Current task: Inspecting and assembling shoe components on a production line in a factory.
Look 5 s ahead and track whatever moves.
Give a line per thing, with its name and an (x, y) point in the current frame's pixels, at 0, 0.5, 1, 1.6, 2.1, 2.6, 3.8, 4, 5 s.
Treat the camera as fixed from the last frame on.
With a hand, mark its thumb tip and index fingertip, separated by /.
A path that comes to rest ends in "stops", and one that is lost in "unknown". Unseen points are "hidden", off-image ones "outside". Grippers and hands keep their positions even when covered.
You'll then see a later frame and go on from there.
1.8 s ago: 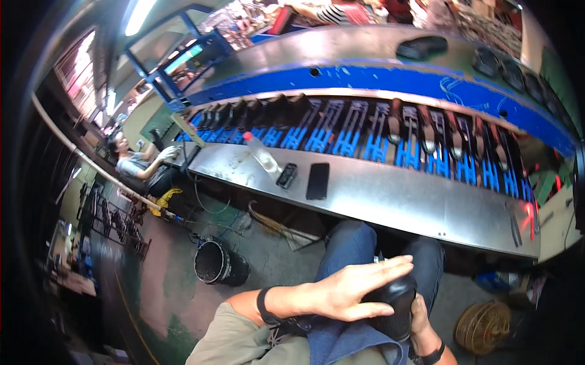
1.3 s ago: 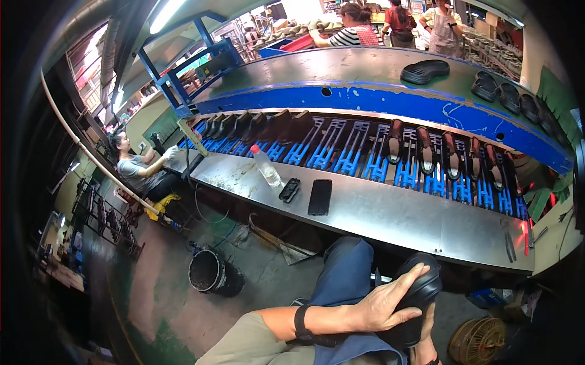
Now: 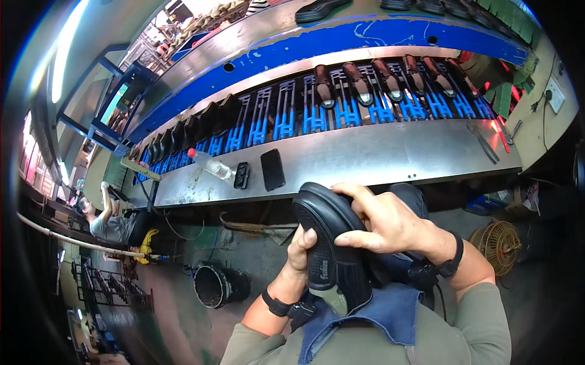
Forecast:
black shoe upper on green last: (331, 255) (345, 265) (352, 247) (370, 229) (372, 208) (373, 200) (367, 222) (399, 201) (236, 111)
black rubber sole: (336, 210) (348, 228) (376, 231) (371, 222) (377, 229) (371, 191) (376, 200) (398, 241) hidden
black shoe upper on green last: (324, 87) (324, 87) (324, 87) (324, 87) (324, 87) (324, 87) (324, 87) (324, 87) (326, 99)
left hand: (311, 231)/(336, 206) (340, 234)/(317, 188) (342, 205)/(345, 191) (354, 174)/(365, 176) (367, 258)/(371, 248) (363, 196)/(360, 191) (336, 206)/(358, 210) (371, 246)/(370, 223) (303, 115)/(299, 99)
right hand: (341, 242)/(338, 184) (355, 242)/(342, 203) (393, 280)/(377, 251) (369, 168)/(365, 178) (390, 258)/(389, 242) (373, 200)/(379, 184) (406, 235)/(403, 205) (441, 216)/(429, 205) (352, 107)/(348, 105)

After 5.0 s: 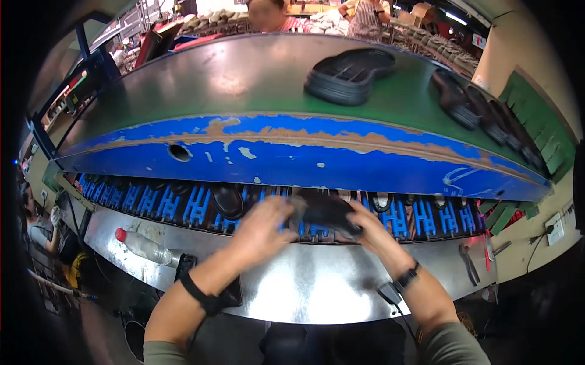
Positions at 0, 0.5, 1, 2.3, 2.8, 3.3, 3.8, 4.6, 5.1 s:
black shoe upper on green last: (324, 214) (383, 304) outside outside outside outside outside outside outside
black rubber sole: (349, 75) (367, 73) (294, 363) outside outside outside outside outside outside
left hand: (286, 233)/(286, 207) (388, 137)/(375, 105) outside outside outside outside outside outside outside
right hand: (350, 222)/(341, 209) (385, 322)/(400, 299) outside/(391, 360) outside outside outside outside outside outside

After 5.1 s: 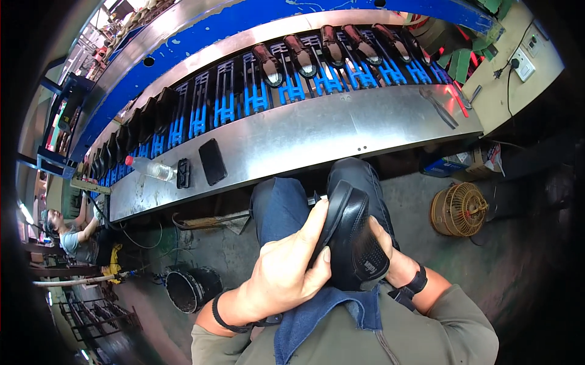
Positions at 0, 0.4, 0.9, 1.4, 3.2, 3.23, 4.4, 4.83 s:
black shoe upper on green last: (360, 246) (290, 217) (273, 261) (229, 288) (316, 185) (316, 185) (289, 236) (318, 173)
black rubber sole: (335, 219) (281, 169) (272, 214) (290, 236) (311, 176) (311, 176) (292, 188) (354, 201)
left hand: (325, 252)/(323, 197) (292, 218)/(280, 186) (242, 237)/(279, 204) (247, 243)/(288, 211) (306, 185)/(301, 175) (306, 184)/(301, 175) (272, 208)/(278, 182) (337, 220)/(322, 185)
right hand: (371, 214)/(332, 223) (318, 227)/(315, 205) (285, 234)/(259, 194) (298, 245)/(271, 203) (312, 186)/(320, 169) (311, 185)/(320, 169) (298, 220)/(301, 182) (373, 149)/(361, 159)

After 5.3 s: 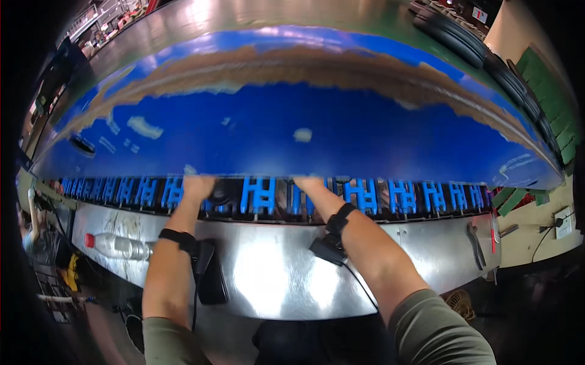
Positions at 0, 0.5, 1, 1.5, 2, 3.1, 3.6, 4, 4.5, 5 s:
black shoe upper on green last: (222, 192) (141, 234) stops
black shoe upper on green last: (378, 236) (439, 291) (464, 321) hidden outside hidden hidden hidden hidden hidden
black rubber sole: (452, 38) (452, 38) (537, 295) outside outside outside outside outside outside outside
left hand: (215, 166)/(203, 153) (487, 229)/(525, 199) (460, 355)/(468, 364) (302, 358)/(289, 353) outside outside unknown
right hand: (287, 161)/(300, 148) (412, 304)/(432, 274) (431, 307)/(448, 288) outside outside outside outside outside outside outside

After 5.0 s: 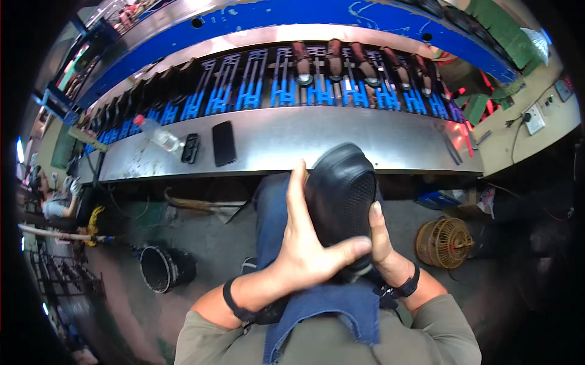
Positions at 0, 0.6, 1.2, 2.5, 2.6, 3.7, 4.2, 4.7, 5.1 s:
black shoe upper on green last: (347, 208) (308, 246) (317, 254) (313, 229) (328, 209) (335, 172) (335, 168) (351, 202) (345, 217)
black rubber sole: (327, 164) (318, 201) (347, 229) (336, 205) (337, 205) (348, 201) (337, 177) (360, 228) (349, 178)
left hand: (362, 241)/(303, 164) (308, 228)/(279, 161) (321, 230)/(301, 177) (299, 183)/(317, 184) (309, 167)/(330, 180) (338, 217)/(333, 199) (327, 174)/(327, 165) (352, 226)/(360, 170) (350, 225)/(321, 169)
right hand: (375, 201)/(335, 189) (312, 242)/(319, 174) (344, 207)/(319, 184) (351, 260)/(339, 234) (338, 252)/(318, 244) (352, 211)/(355, 189) (338, 185)/(346, 164) (408, 201)/(362, 178) (358, 223)/(351, 166)

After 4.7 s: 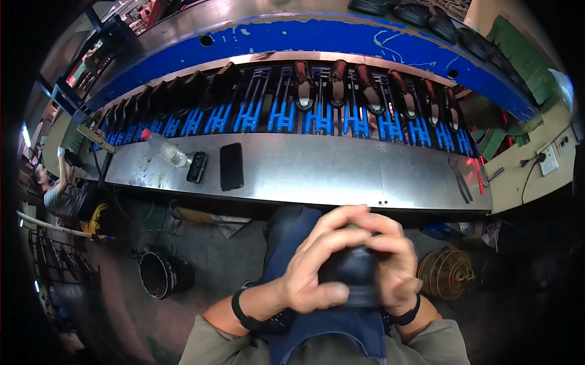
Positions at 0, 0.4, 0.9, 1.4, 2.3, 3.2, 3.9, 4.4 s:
black shoe upper on green last: (349, 269) outside (359, 243) (348, 208) (332, 227) (312, 170) (231, 98) hidden
black rubber sole: (355, 297) (352, 230) (348, 210) (339, 197) (332, 199) (357, 217) hidden hidden
black shoe upper on green last: (303, 85) (303, 85) (303, 85) (303, 85) (303, 85) (303, 85) (323, 123) (377, 170)
black rubber sole: (373, 5) (373, 5) (373, 5) (373, 5) (373, 5) (373, 5) (373, 5) (341, 3)
left hand: (347, 296)/(364, 233) (348, 277)/(324, 217) (343, 247)/(326, 211) (340, 223)/(331, 191) (276, 208)/(310, 204) (331, 232)/(327, 201) (253, 122)/(245, 108) (378, 20)/(375, 9)
right hand: (408, 274)/(365, 245) (356, 276)/(356, 215) (346, 231)/(345, 206) (342, 216)/(347, 186) (376, 194)/(342, 189) (382, 174)/(367, 188) (352, 133)/(344, 132) (386, 207)/(400, 188)

